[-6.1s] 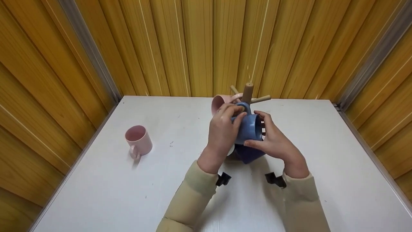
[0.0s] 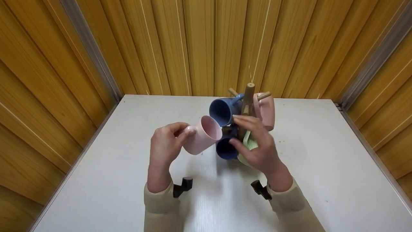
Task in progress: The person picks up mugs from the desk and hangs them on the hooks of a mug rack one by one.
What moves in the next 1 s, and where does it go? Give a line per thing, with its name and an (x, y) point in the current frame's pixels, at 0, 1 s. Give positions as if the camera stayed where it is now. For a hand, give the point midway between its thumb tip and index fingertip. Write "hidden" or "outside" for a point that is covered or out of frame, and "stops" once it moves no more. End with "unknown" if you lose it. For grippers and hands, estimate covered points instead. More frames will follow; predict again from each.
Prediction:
light pink mug: (202, 135) (246, 134)
left hand: (195, 130) (231, 134)
right hand: (236, 131) (256, 137)

